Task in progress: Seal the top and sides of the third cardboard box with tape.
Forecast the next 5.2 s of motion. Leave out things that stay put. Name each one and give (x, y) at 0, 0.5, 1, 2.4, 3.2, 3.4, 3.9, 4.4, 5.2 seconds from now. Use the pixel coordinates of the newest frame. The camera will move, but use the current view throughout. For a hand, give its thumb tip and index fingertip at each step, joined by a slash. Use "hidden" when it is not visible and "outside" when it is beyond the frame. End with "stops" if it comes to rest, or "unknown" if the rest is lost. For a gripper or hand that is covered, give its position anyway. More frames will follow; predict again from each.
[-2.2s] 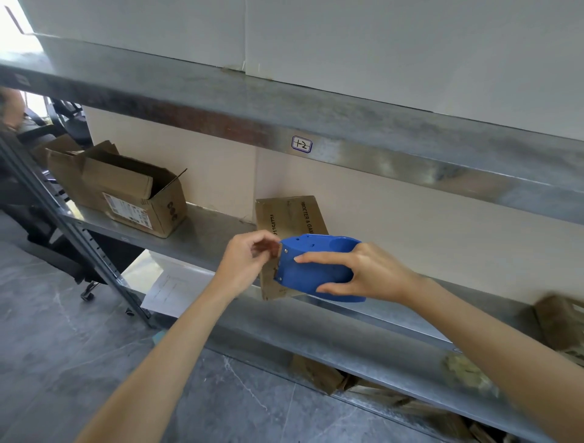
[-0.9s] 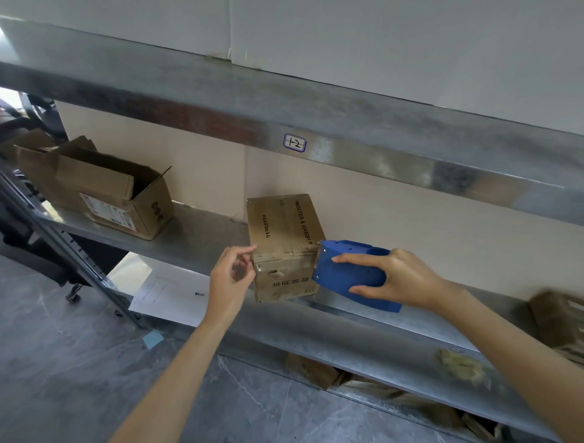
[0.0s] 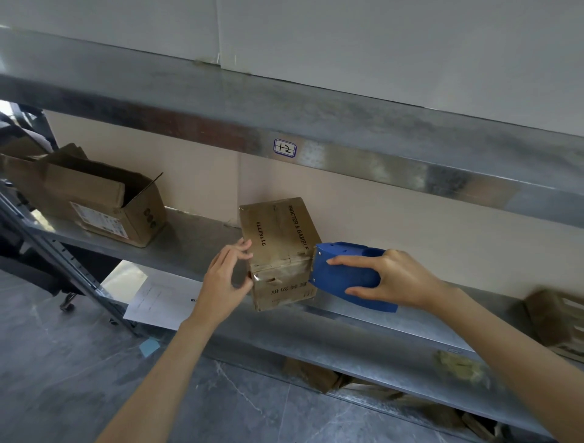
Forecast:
blue tape dispenser: (353, 275) (356, 272) (341, 274) (378, 270) (356, 265) (349, 260) (340, 266) stops
Procter & Gamble cardboard box: (278, 253) (280, 254) (270, 251) (286, 245) (279, 242) (276, 240) (273, 237) (278, 233) (279, 244)
left hand: (254, 278)/(250, 260) (259, 278)/(258, 250) (263, 278)/(252, 241) (256, 273)/(249, 238) stops
right hand: (347, 285)/(329, 255) (349, 282)/(330, 252) (338, 285)/(316, 256) (372, 279)/(353, 252) (346, 269)/(332, 240) (329, 264)/(316, 234) (330, 268)/(330, 241) (325, 269)/(328, 241) (327, 260)/(328, 229)

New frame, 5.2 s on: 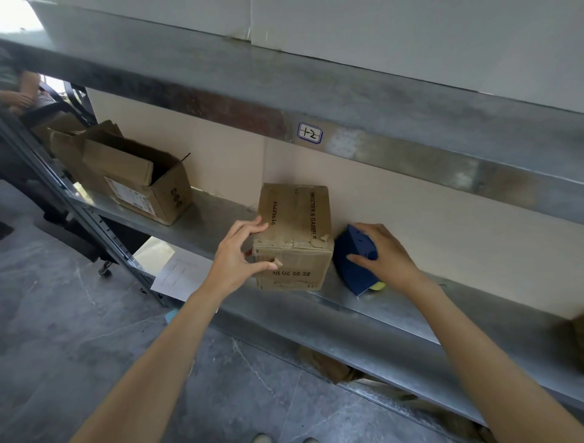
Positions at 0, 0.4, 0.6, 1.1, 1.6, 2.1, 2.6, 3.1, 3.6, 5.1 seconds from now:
blue tape dispenser: (359, 260) (372, 261) stops
left hand: (277, 264)/(268, 225) (276, 254)/(267, 224) (279, 253)/(267, 225) (287, 243)/(268, 228) (262, 239)/(267, 227) (257, 241)/(267, 227) (252, 244)/(267, 227) (263, 238)/(268, 226) (274, 255)/(268, 227) (283, 239)/(270, 231)
right hand: (348, 255)/(352, 222) (309, 257)/(314, 226) (309, 254)/(317, 230) (298, 243)/(316, 231) (322, 237)/(316, 227) (329, 238)/(323, 224) (337, 241)/(324, 227) (327, 235)/(324, 224) (311, 254)/(318, 230) (299, 239)/(317, 217)

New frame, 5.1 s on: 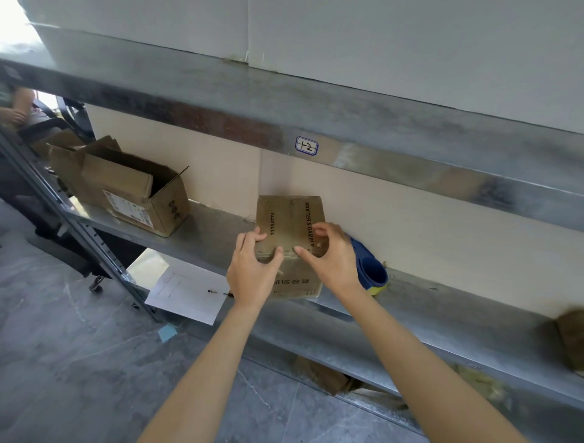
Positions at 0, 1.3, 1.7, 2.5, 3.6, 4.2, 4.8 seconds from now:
Procter & Gamble cardboard box: (289, 245) (281, 255) (280, 256) (281, 257) (338, 242) (510, 286) (548, 314)
left hand: (281, 247)/(268, 239) (257, 246)/(241, 213) (271, 235)/(249, 207) (267, 244)/(252, 218) (322, 264)/(302, 200) (495, 304)/(481, 235) (526, 312)/(511, 265)
right hand: (296, 246)/(313, 225) (295, 243)/(301, 224) (288, 239)/(309, 211) (298, 238)/(310, 225) (345, 277)/(379, 229) (549, 329)/outside outside

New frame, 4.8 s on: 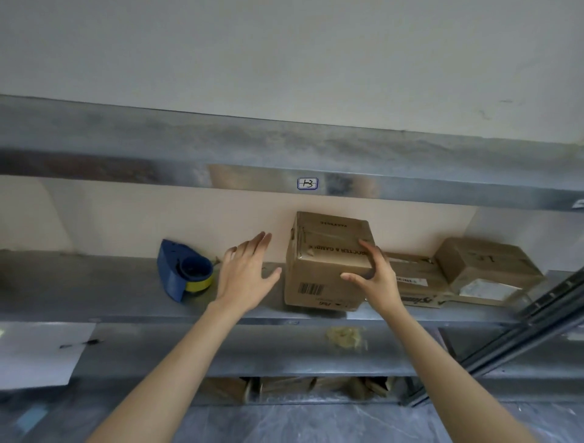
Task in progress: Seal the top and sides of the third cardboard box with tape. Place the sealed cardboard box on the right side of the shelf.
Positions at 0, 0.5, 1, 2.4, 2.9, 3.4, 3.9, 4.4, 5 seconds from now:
Procter & Gamble cardboard box: (328, 261) (334, 265) (332, 265) (251, 262) stops
cardboard box with white shipping label: outside outside outside outside outside outside (16, 257) (93, 262) (70, 261)
left hand: (280, 264)/(267, 229) (286, 265)/(271, 233) (272, 259)/(256, 228) outside outside outside outside outside outside
right hand: (341, 275)/(359, 241) (345, 278)/(362, 246) (340, 248)/(354, 227) outside outside outside outside (21, 246)/(44, 229) (3, 241)/(0, 243)

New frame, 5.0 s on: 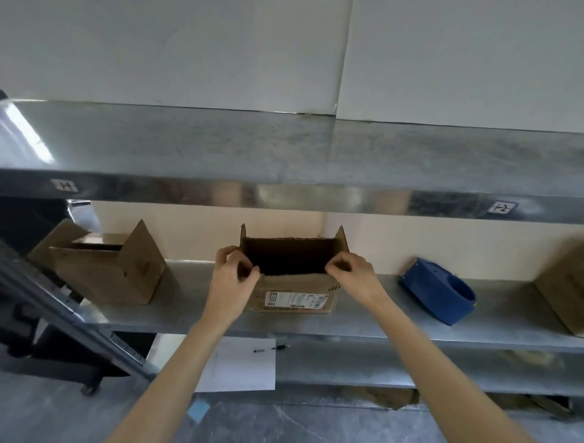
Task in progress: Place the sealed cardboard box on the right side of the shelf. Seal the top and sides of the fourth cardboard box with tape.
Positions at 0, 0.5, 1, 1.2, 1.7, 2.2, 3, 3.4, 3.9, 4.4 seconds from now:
cardboard box with white shipping label: (292, 274) (295, 274) (294, 276) (293, 276) (293, 277) (291, 274) (290, 274) (314, 283) (320, 282) (340, 283)
left hand: (258, 267)/(252, 270) (256, 286)/(248, 255) (261, 305)/(251, 262) (262, 306)/(251, 260) (261, 309)/(247, 262) (263, 304)/(253, 255) (254, 271)/(244, 226) (282, 278)/(282, 265) (309, 281)/(300, 263) (330, 282)/(320, 264)
right hand: (326, 267)/(326, 268) (317, 274)/(322, 241) (309, 263)/(323, 235) (312, 261)/(323, 236) (314, 258)/(322, 238) (314, 253)/(321, 228) (324, 273)/(330, 233) (335, 269)/(338, 263) (345, 267)/(343, 255) (428, 283)/(441, 269)

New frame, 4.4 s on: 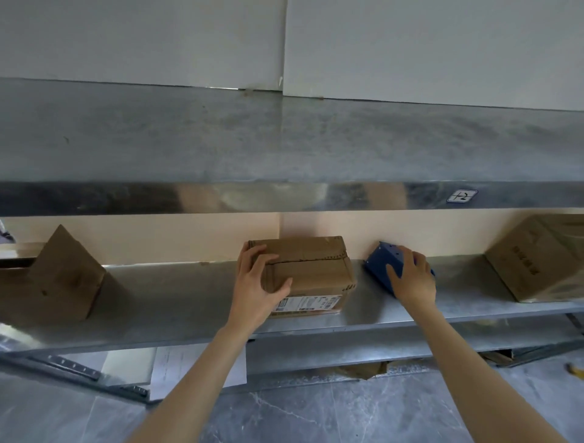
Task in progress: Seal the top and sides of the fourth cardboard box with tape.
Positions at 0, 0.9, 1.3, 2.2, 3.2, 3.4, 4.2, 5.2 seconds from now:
blue tape dispenser: (394, 269) (399, 270) (394, 275) (290, 268) (290, 284) (292, 284) (298, 279) (361, 271)
cardboard box with white shipping label: (302, 276) (332, 273) (324, 275) (281, 298) stops
left hand: (290, 278)/(279, 259) (320, 283)/(302, 256) (313, 290)/(297, 255) (258, 286)/(253, 263) (243, 250)/(250, 233) (250, 261)/(268, 246) (242, 249)/(255, 238) (228, 270)/(211, 230)
right hand: (390, 267)/(403, 251) (393, 276)/(394, 246) (389, 285)/(390, 251) (292, 266)/(288, 225) (288, 286)/(272, 253) (292, 288)/(274, 256) (300, 279)/(279, 244) (350, 272)/(337, 230)

